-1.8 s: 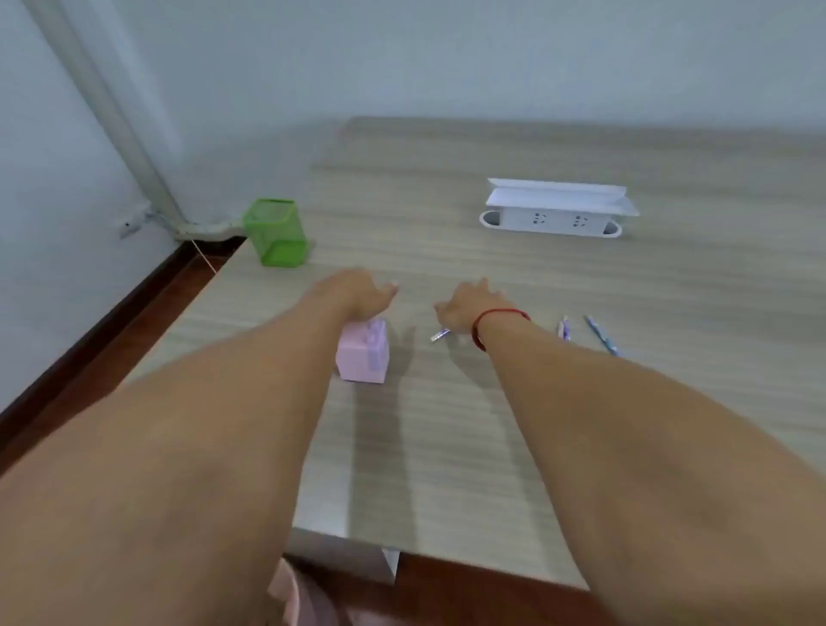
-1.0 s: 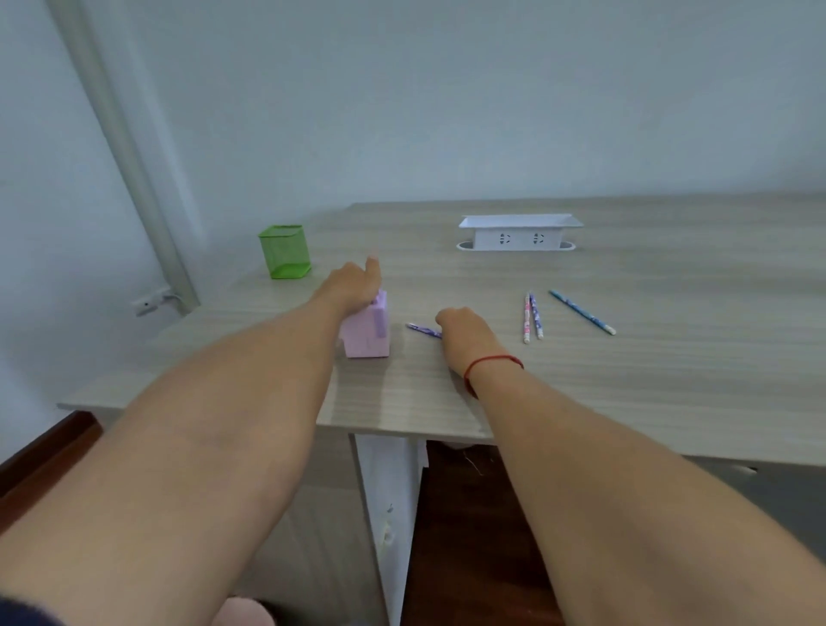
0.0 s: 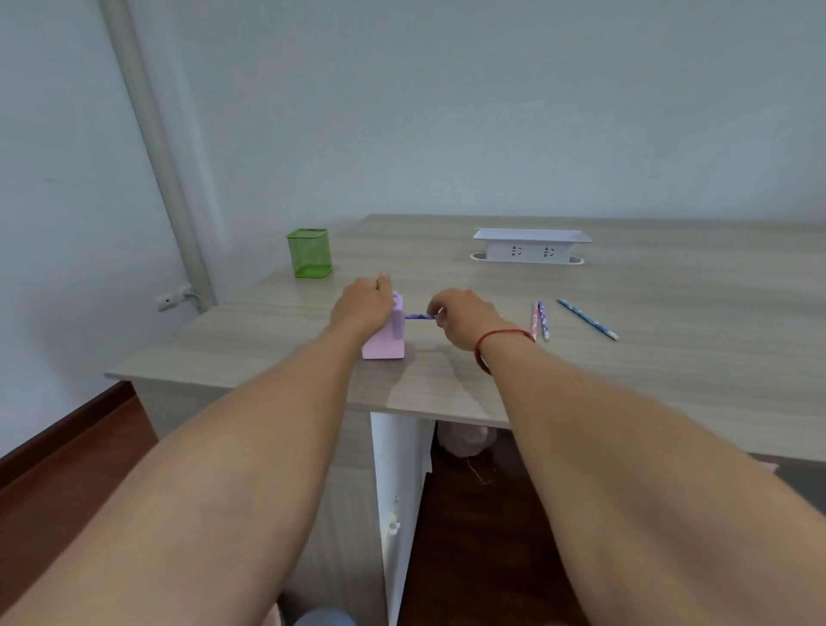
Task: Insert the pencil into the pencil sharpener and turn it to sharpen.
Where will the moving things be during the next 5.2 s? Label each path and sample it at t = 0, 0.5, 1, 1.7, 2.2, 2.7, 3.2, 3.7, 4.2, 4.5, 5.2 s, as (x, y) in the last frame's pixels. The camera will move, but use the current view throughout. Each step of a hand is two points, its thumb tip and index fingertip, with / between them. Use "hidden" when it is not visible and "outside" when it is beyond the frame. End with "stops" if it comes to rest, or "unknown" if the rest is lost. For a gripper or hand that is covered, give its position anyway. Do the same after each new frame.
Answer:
pink hand-crank pencil sharpener: (386, 329) (386, 334) (380, 329) (369, 324) (372, 325) (374, 324) (373, 325) (378, 325) (379, 324) (377, 323) (374, 317)
purple patterned pencil: (426, 316) (406, 315) (446, 301) stops
left hand: (382, 272)/(388, 300) (380, 273)/(380, 298) (341, 346)/(351, 356) (347, 337)/(342, 345) (330, 295)/(328, 311) (344, 324)/(330, 337) (349, 345)/(345, 356) (352, 279)/(337, 287) (344, 328)/(333, 337) (348, 325)/(334, 336) (342, 286)/(341, 291)
right hand: (449, 313)/(430, 315) (413, 314)/(415, 325) (395, 337)/(366, 284) (358, 335)/(367, 300) (362, 339)/(366, 296) (359, 335)/(366, 304) (349, 334)/(366, 298) (362, 325)/(373, 291) (362, 336)/(373, 296) (367, 330)/(373, 296) (357, 323)/(372, 290)

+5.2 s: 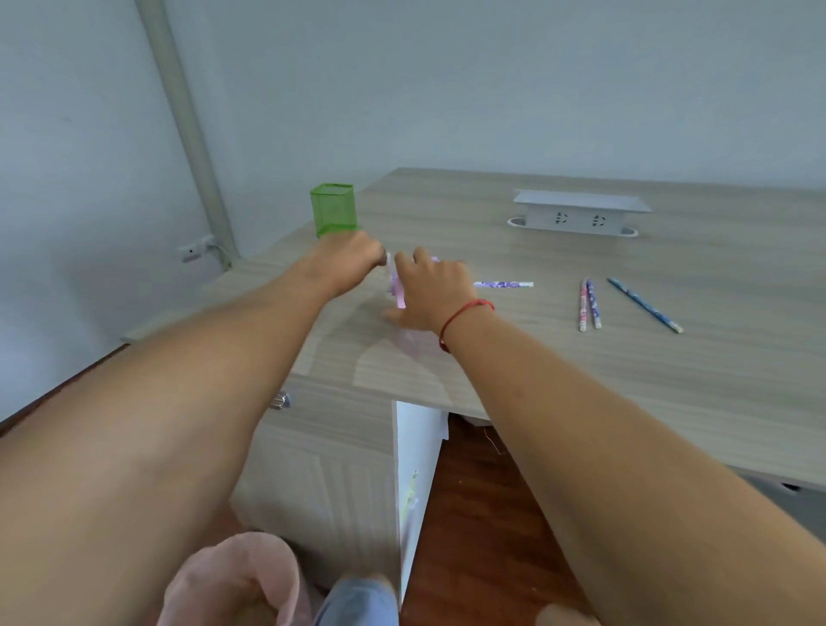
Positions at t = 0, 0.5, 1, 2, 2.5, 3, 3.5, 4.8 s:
left hand: (370, 255)/(369, 260) (375, 300)/(360, 308) (386, 313)/(380, 320) (387, 313)/(378, 319) (375, 245)/(367, 256) (388, 311)/(381, 317) (379, 246)/(361, 258) (377, 257)/(375, 266)
right hand: (385, 299)/(404, 262) (392, 304)/(405, 261) (386, 292)/(405, 259) (396, 296)/(409, 261) stops

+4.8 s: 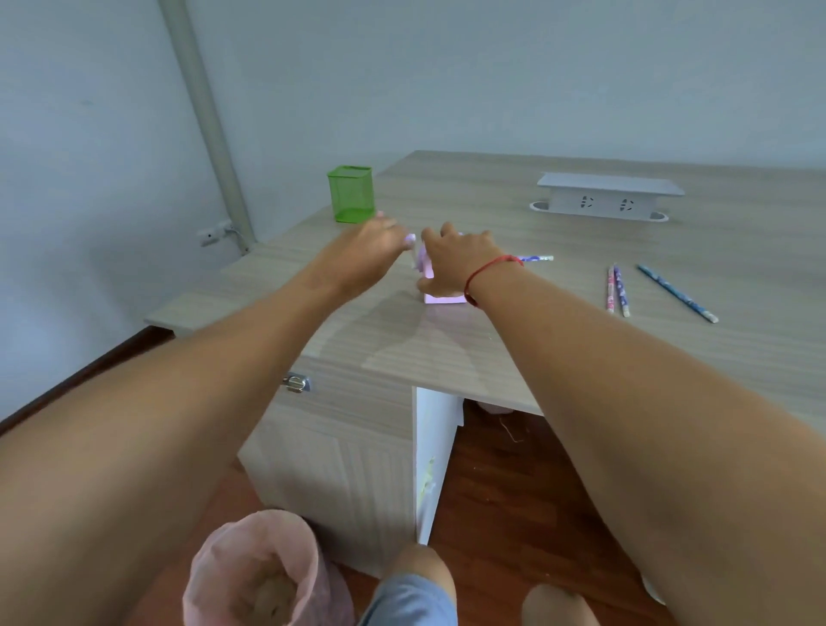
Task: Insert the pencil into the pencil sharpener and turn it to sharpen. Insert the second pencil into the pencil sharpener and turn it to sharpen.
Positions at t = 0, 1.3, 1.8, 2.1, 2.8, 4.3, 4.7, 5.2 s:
pink hand-crank pencil sharpener: (432, 274) (436, 271) (436, 270) (438, 272) (439, 272) (456, 287) (474, 287) (483, 280)
purple patterned pencil: (528, 259) (528, 259) (528, 259) (528, 259) (528, 259) (527, 292) (579, 284) (589, 283)
left hand: (398, 240)/(395, 249) (404, 235)/(395, 246) (407, 282)/(405, 287) (409, 219)/(398, 232) (405, 272)/(403, 274) (444, 247)/(442, 273) (464, 243)/(459, 269) (474, 241)/(469, 253)
right hand: (422, 277)/(431, 240) (426, 278)/(434, 239) (423, 276)/(434, 240) (429, 275)/(437, 239) (428, 272)/(437, 240) (542, 256)/(528, 254) (569, 284)/(572, 282) (588, 283)/(588, 282)

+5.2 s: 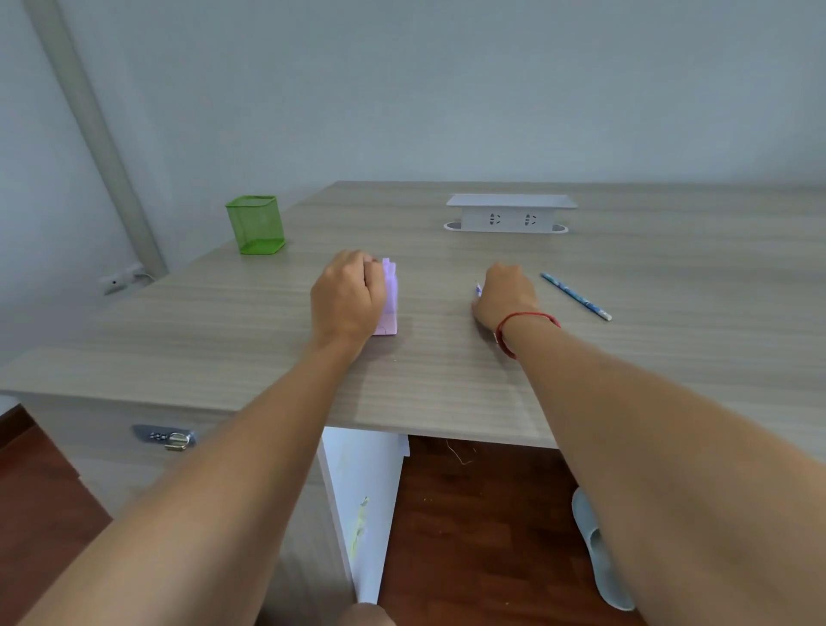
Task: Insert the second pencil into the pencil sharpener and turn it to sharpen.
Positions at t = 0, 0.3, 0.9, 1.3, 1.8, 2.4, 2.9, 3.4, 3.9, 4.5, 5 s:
pink hand-crank pencil sharpener: (385, 299) (386, 299) (385, 299) (377, 307) (371, 313) (372, 313) (368, 315) (349, 317) (338, 312) (340, 312) (347, 312)
purple patterned pencil: (480, 292) (496, 313) stops
pink patterned pencil: hidden hidden (500, 273) (467, 292) (455, 291) (418, 299) (399, 297) (444, 287) stops
left hand: (367, 260)/(369, 274) (369, 260)/(369, 273) (364, 260)/(365, 277) (359, 261)/(357, 286) (351, 268)/(348, 296) (352, 266)/(354, 288) (351, 261)/(345, 277) (312, 325)/(317, 290) (312, 321)/(308, 326) (292, 276)/(295, 288) (306, 338)/(314, 332)
right hand: (492, 294)/(493, 293) (511, 288)/(518, 286) (507, 287)/(519, 289) (509, 289)/(486, 283) (496, 286)/(473, 285) (435, 290)/(427, 296) (423, 291)/(397, 273) (349, 338)/(334, 265) (327, 320)/(339, 282) (327, 324)/(341, 276) (332, 323)/(342, 275)

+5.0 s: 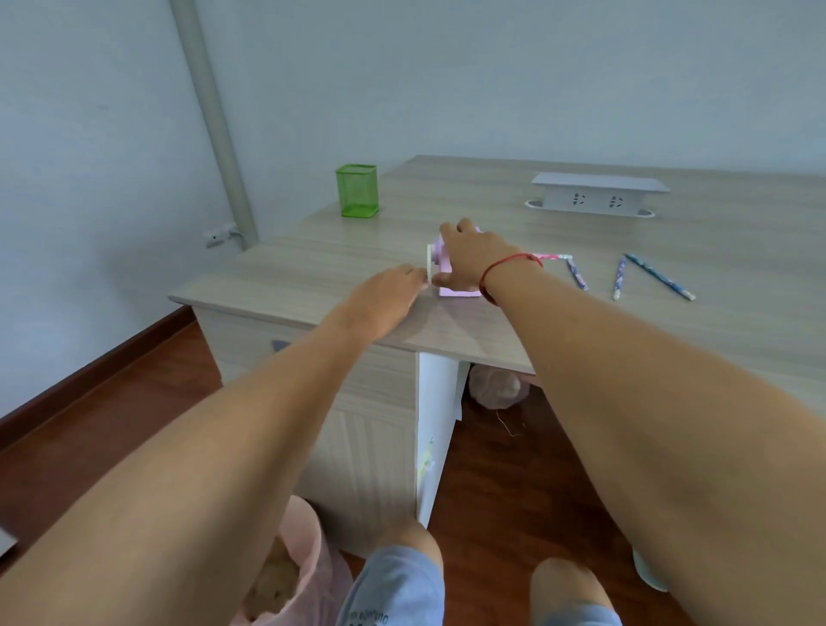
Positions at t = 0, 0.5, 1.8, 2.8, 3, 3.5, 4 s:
left hand: (412, 286)/(417, 284) (406, 234)/(415, 238) (409, 233)/(418, 237) (429, 268)/(420, 274) (428, 279)/(421, 285) (429, 213)/(412, 223) (427, 262)/(410, 269)
right hand: (436, 276)/(447, 237) (440, 266)/(447, 232) (440, 263)/(446, 231) (439, 264)/(451, 230) (440, 262)/(449, 229) (442, 256)/(451, 227) (436, 265)/(451, 229)

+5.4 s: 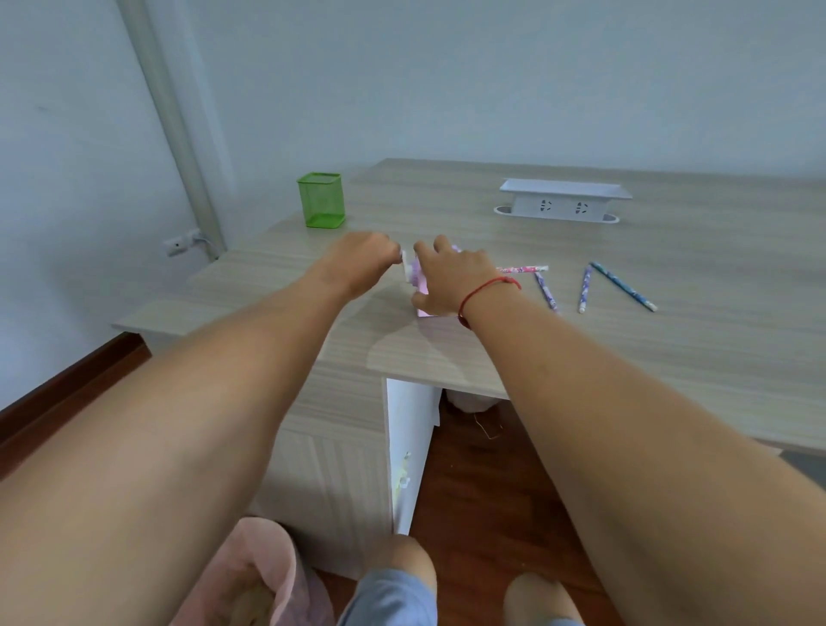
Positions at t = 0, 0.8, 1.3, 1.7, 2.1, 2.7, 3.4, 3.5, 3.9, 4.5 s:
left hand: (376, 253)/(384, 260) (400, 282)/(394, 282) (405, 301)/(402, 302) (388, 251)/(390, 258) (397, 236)/(385, 246) (400, 287)/(390, 297) (393, 232)/(385, 245) (390, 248)/(386, 258) (400, 290)/(397, 292) (403, 237)/(392, 244)

